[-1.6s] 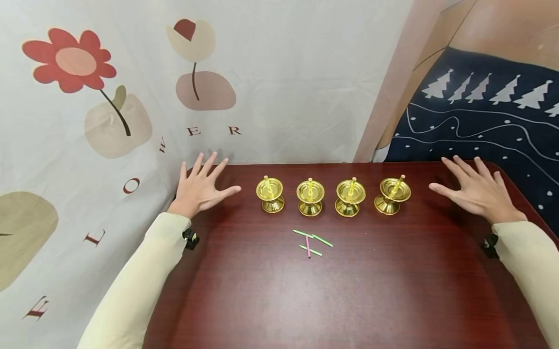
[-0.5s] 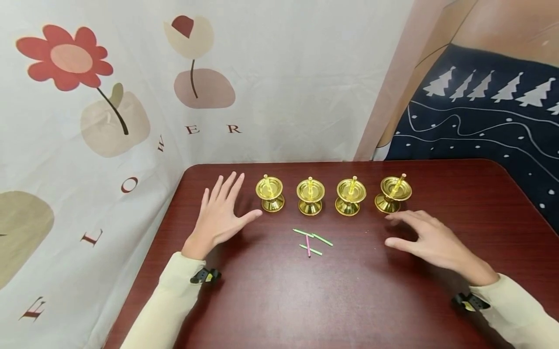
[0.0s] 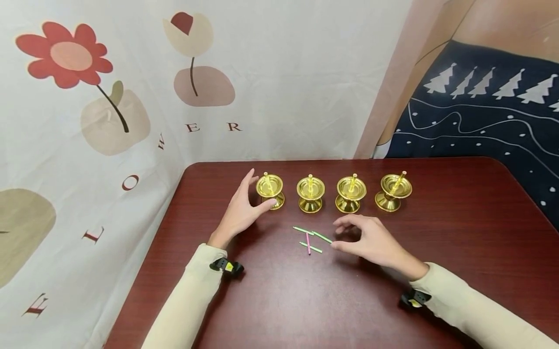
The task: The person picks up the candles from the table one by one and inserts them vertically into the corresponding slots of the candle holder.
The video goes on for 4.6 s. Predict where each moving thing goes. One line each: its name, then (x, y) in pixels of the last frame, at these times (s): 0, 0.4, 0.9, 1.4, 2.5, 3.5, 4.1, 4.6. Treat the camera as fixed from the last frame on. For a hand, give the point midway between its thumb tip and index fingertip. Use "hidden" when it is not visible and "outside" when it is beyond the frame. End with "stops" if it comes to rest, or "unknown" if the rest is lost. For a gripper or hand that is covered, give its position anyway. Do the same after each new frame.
pink candle: (308, 243) (308, 243) (308, 242) (304, 242) (290, 217) (279, 198) (270, 176) (268, 169)
right hand: (325, 236) (304, 242) (301, 249) (303, 248) (288, 226) (269, 203) (262, 182) (258, 172)

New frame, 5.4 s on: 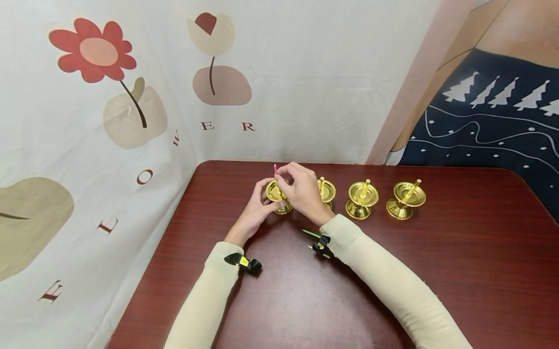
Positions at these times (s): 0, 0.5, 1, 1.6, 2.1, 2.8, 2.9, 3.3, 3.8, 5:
green candle: (312, 233) (312, 233) (312, 233) (312, 233) (312, 233) (312, 233) (313, 233) (311, 235) (312, 232) (325, 212)
left hand: (271, 191) (272, 191) (271, 192) (269, 206) (295, 210) (309, 193) stops
right hand: (270, 175) (271, 180) (289, 204) (317, 236) (309, 237) (306, 240) (307, 239) (308, 240) (310, 234) (323, 220)

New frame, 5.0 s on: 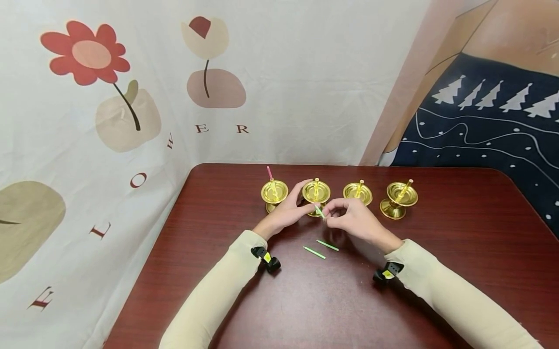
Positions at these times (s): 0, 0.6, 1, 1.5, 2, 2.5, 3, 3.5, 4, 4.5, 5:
green candle: (321, 212) (320, 188) (319, 172) stops
right hand: (318, 221) (315, 196) (314, 179) (311, 175) (312, 177) (312, 178) (312, 178) (312, 179) (313, 179) (318, 183) (316, 235)

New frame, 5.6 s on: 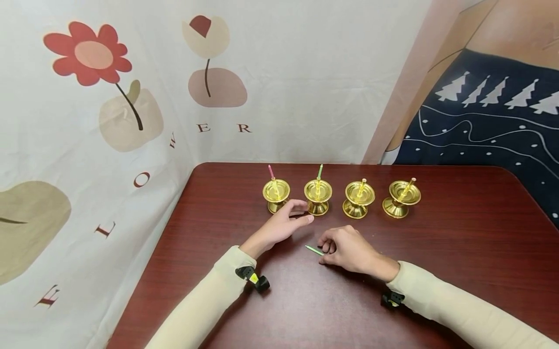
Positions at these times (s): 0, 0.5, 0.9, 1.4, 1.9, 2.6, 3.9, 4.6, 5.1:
green candle: (316, 251) (317, 254) (330, 259) (357, 237) (378, 195) (370, 170) (367, 172) stops
left hand: (303, 211) (327, 213) (338, 207) (344, 199) (347, 194) stops
right hand: (312, 255) (317, 255) (330, 263) (358, 245) (373, 203) (362, 176) (360, 178) (361, 178) (358, 209)

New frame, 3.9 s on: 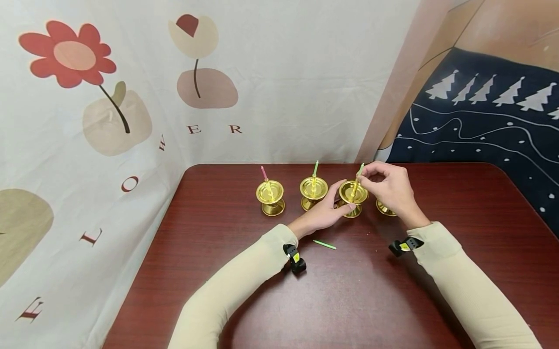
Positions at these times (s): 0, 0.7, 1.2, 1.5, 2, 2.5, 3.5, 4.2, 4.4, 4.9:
green candle: (325, 244) (325, 244) (325, 244) (325, 244) (325, 245) (333, 246) (399, 215) (418, 177) (418, 172) (416, 166)
left hand: (343, 192) (343, 192) (344, 193) (343, 198) (343, 199) (338, 202) (367, 221) (381, 201) (384, 197) (386, 190)
right hand: (353, 178) (355, 178) (352, 209) (335, 237) (322, 247) (333, 247) (396, 223) (410, 184) (408, 179) (404, 171)

